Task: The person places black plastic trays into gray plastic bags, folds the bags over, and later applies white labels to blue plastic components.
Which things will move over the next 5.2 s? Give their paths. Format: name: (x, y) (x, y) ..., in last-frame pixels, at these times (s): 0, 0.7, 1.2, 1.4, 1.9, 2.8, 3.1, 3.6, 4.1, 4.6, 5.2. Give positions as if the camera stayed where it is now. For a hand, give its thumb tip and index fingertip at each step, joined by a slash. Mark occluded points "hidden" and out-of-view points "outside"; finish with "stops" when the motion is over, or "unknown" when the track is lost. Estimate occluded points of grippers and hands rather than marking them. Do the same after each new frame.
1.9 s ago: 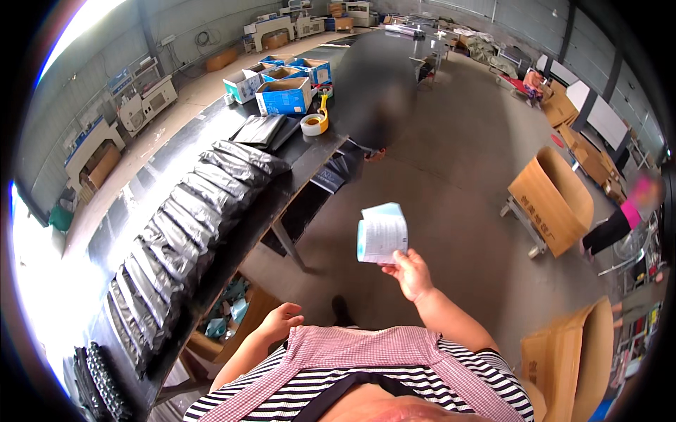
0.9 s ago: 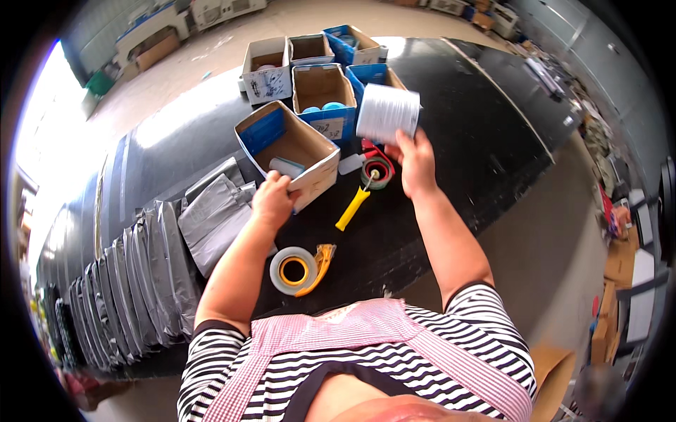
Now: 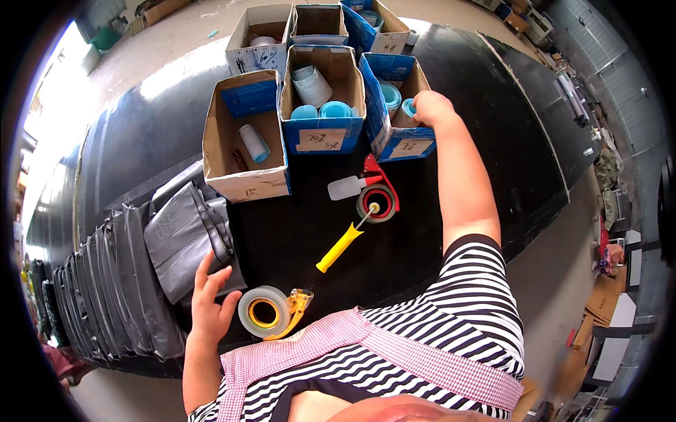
slim white label roll with blue backing: (407, 113) (331, 229) (212, 397) (180, 413) (148, 404) (121, 353) (135, 344) (173, 323) (179, 310) (168, 318) (151, 312)
gray plastic-wrapped package: (148, 280) (148, 280) (148, 280) (148, 280) (148, 280) (148, 280) (148, 280) (148, 280) (143, 263) (127, 250) (161, 307)
white printed label: hidden hidden hidden hidden hidden (124, 345) (124, 309) (170, 251) (179, 235) (142, 269) (157, 271)
left hand: (238, 295)/(228, 272) (261, 330)/(252, 306) (226, 390)/(216, 382) (197, 403)/(185, 397) (161, 404)/(157, 395) (140, 358)/(136, 351) (147, 357)/(144, 347) (184, 337)/(179, 326) (185, 324)/(180, 313) (169, 331)/(166, 315) (156, 328)/(154, 311)
right hand: (416, 120)/(417, 111) (358, 238)/(359, 223) (269, 381)/(259, 390) (217, 418)/outside (163, 407)/(141, 399) (135, 357)/(126, 351) (131, 291)/(133, 295) (174, 242)/(172, 234) (186, 238)/(181, 228) (152, 264)/(154, 265) (172, 265)/(167, 266)

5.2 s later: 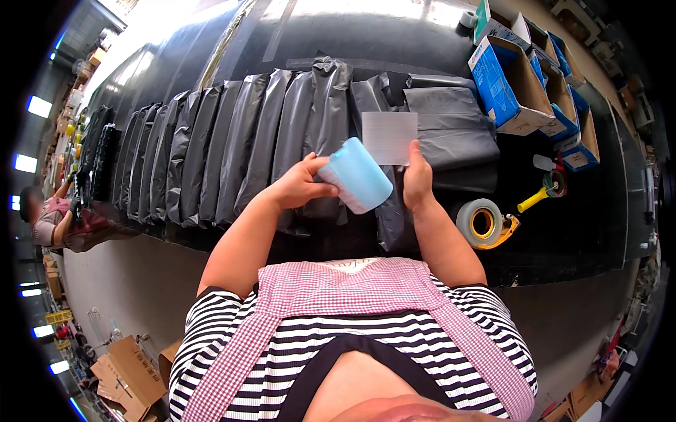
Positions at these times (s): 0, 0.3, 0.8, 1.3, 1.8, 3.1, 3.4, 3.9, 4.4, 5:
slim white label roll with blue backing: (356, 176) (388, 177) (336, 193) (408, 253) (406, 254) (329, 201) (316, 201) (308, 199) (354, 229) (352, 230)
gray plastic-wrapped package: (388, 174) (388, 133) (378, 169) (381, 160) stops
gray plastic-wrapped package: (327, 129) (341, 129) (337, 143) (330, 160) stops
white printed label: (389, 138) (425, 144) (375, 160) (421, 130) (384, 169) stops
white printed label: hidden hidden hidden hidden hidden hidden (311, 204) (303, 196) (367, 108) (324, 156)
left hand: (339, 199)/(346, 179) (363, 194)/(364, 181) (316, 206)/(323, 195) (380, 266)/(380, 256) (379, 267)/(381, 259) (323, 228)/(328, 210) (311, 214)/(314, 206) (311, 210)/(310, 205) (340, 253)/(342, 232) (339, 253)/(337, 240)
right hand: (418, 141)/(391, 142) (443, 154)/(419, 144) (403, 165)/(383, 161) (447, 134)/(442, 125) (388, 192)/(384, 175) (339, 223)/(332, 194) (328, 223)/(321, 191) (325, 208)/(322, 192) (404, 108)/(387, 99) (337, 178)/(327, 161)

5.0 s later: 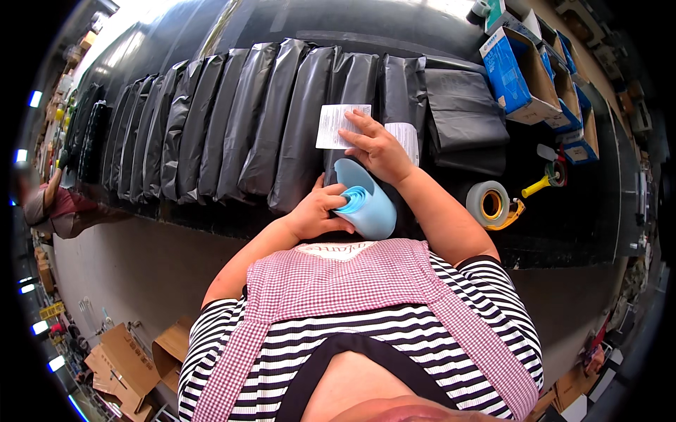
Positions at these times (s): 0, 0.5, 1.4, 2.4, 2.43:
slim white label roll with blue backing: (365, 205) (373, 204) (294, 172) (277, 174) (279, 173)
white printed label: (342, 127) (345, 131) (312, 154) stops
white printed label: hidden hidden (293, 169) (308, 137) (318, 123)
left hand: (352, 229)/(349, 215) (360, 231)/(350, 216) (287, 196)/(292, 182) (270, 191)/(267, 184) (269, 193)/(267, 187)
right hand: (350, 151)/(342, 132) (348, 146)/(344, 130) (306, 199)/(292, 164) (320, 123)/(318, 130) (333, 104)/(331, 111)

